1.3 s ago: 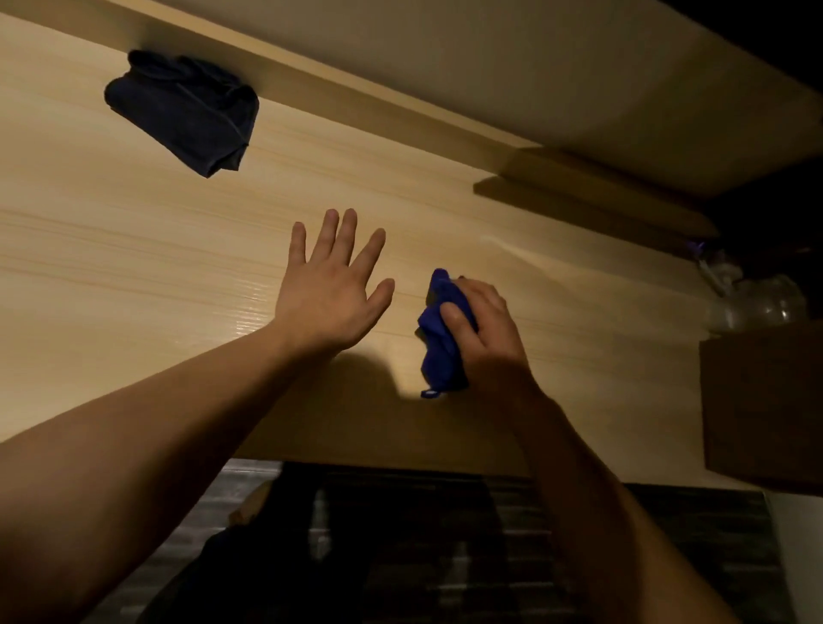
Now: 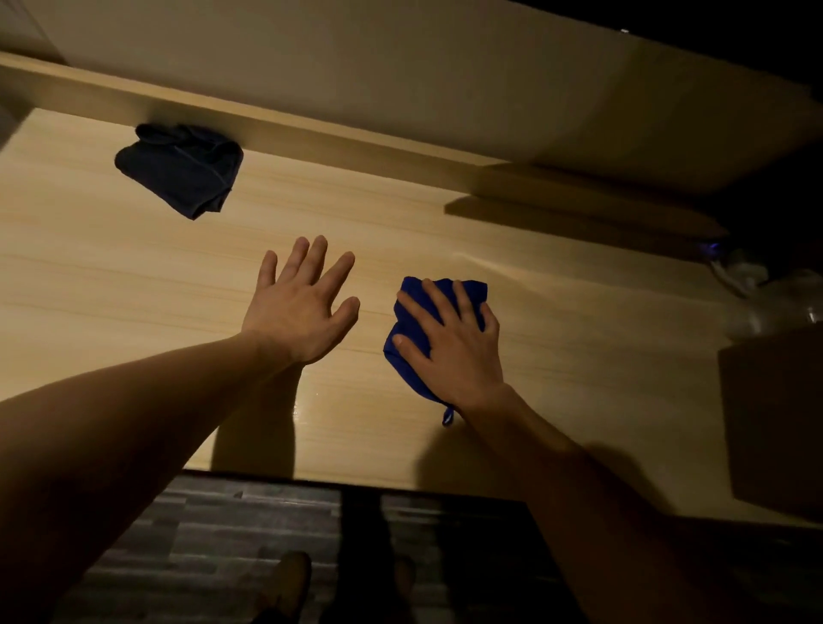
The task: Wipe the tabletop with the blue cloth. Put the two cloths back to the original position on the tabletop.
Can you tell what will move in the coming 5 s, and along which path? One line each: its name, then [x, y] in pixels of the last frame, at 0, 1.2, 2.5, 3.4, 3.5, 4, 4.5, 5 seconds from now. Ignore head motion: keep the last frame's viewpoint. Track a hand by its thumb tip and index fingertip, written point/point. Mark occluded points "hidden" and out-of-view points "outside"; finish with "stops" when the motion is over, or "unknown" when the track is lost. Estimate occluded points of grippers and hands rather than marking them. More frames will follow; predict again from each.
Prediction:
bright blue cloth: [435, 337] [462, 333] [474, 350] [374, 487] [318, 464] outside outside [63, 149]
left hand: [356, 292]/[347, 245] [355, 293]/[346, 246] [355, 294]/[346, 246] [297, 385]/[303, 377] [276, 405]/[288, 419] outside/[44, 251] outside [49, 149]/[64, 112]
right hand: [400, 333]/[408, 289] [466, 306]/[471, 287] [444, 344]/[459, 302] [366, 480]/[364, 448] [309, 461]/[307, 425] outside outside/[0, 111] [51, 146]/[89, 115]

